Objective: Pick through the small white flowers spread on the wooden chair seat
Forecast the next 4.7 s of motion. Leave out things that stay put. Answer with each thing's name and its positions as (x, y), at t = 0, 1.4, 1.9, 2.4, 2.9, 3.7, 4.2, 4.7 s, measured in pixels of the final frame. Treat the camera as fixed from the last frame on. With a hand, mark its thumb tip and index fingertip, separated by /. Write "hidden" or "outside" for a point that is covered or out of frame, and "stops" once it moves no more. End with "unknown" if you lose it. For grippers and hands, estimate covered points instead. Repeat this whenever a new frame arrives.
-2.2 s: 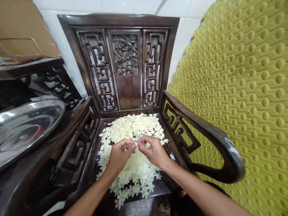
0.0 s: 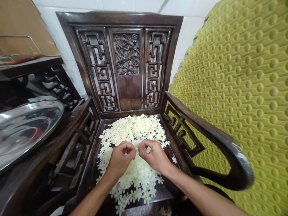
left hand: (134, 151)/(134, 155) (126, 137)/(130, 140) (138, 144)/(139, 146) (137, 144)/(138, 147) (139, 145)/(142, 148) (142, 150)/(140, 148) (141, 149)/(140, 147) (141, 149)/(138, 150)
right hand: (141, 150)/(140, 154) (136, 151)/(133, 147) (141, 143)/(139, 148) (139, 146)/(138, 148) (141, 146)/(140, 150) stops

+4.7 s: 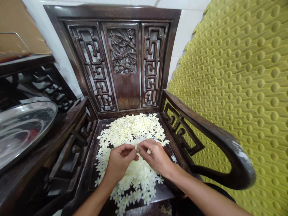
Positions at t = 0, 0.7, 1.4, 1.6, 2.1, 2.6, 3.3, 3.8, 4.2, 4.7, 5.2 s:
right hand: (139, 147)/(138, 152) (139, 148)/(137, 151) (139, 145)/(138, 146) (138, 148)/(137, 152) stops

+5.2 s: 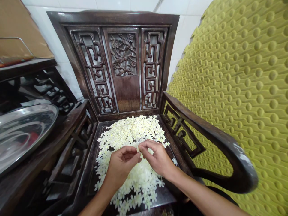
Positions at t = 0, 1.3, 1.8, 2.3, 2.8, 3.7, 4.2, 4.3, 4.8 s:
right hand: (141, 147)/(139, 153) (143, 147)/(142, 153) (142, 148)/(140, 153) (142, 147)/(141, 153) (142, 146)/(141, 149) (145, 146)/(143, 148) (139, 152)/(139, 156) (140, 152)/(140, 157) (142, 151)/(144, 156)

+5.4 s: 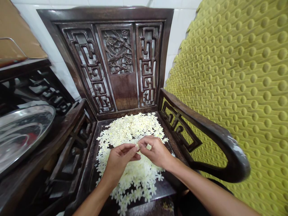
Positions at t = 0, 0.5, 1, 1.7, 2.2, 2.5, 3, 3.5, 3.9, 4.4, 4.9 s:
small stack of white flowers: (137, 147) (136, 147) (132, 144) (137, 146) (137, 145) (137, 145) (136, 146) (132, 143) (136, 146) (136, 145) (132, 144)
left hand: (137, 148)/(138, 149) (136, 147)/(134, 150) (131, 145)/(129, 147) (137, 148)/(136, 148) (135, 147)/(136, 147) (135, 147)/(136, 147) (136, 146)/(135, 149) (131, 143)/(130, 146) (136, 147)/(136, 149) (135, 147)/(136, 147) (131, 145)/(130, 147)
right hand: (140, 146)/(140, 151) (141, 145)/(142, 149) (143, 139)/(143, 144) (139, 145)/(138, 150) (139, 144)/(139, 150) (139, 144)/(139, 150) (138, 145)/(138, 150) (141, 141)/(141, 141) (139, 144)/(139, 150) (139, 143)/(139, 150) (145, 140)/(145, 145)

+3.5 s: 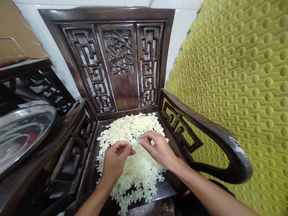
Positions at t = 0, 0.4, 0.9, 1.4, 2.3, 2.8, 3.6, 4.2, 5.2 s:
small stack of white flowers: hidden hidden hidden hidden hidden (131, 132) (130, 135) (128, 147) (130, 146)
left hand: (132, 144)/(131, 146) (137, 148)/(137, 149) (136, 147)/(137, 148) (132, 145)/(131, 148) (122, 138)/(123, 139) (118, 138)/(119, 138) (116, 142)/(117, 141) (126, 149)/(129, 151) (129, 147)/(132, 145)
right hand: (142, 141)/(142, 141) (140, 145)/(140, 151) (140, 143)/(140, 150) (146, 140)/(146, 146) (146, 139)/(143, 138) (130, 138)/(131, 134) (130, 137)/(131, 139) (129, 148)/(129, 148) (133, 146)/(130, 148)

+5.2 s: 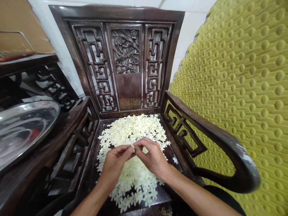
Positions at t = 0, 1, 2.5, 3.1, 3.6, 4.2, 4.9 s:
left hand: (133, 148)/(136, 146) (134, 150)/(134, 148) (127, 143)/(127, 145) (134, 149)/(137, 150) (132, 147)/(135, 149) (128, 144)/(129, 147) (132, 148)/(132, 149)
right hand: (137, 147)/(133, 150) (135, 146)/(132, 147) (138, 144)/(137, 145) (139, 147)/(138, 151) (137, 145)/(136, 149) (140, 141)/(139, 145) (135, 147)/(133, 151)

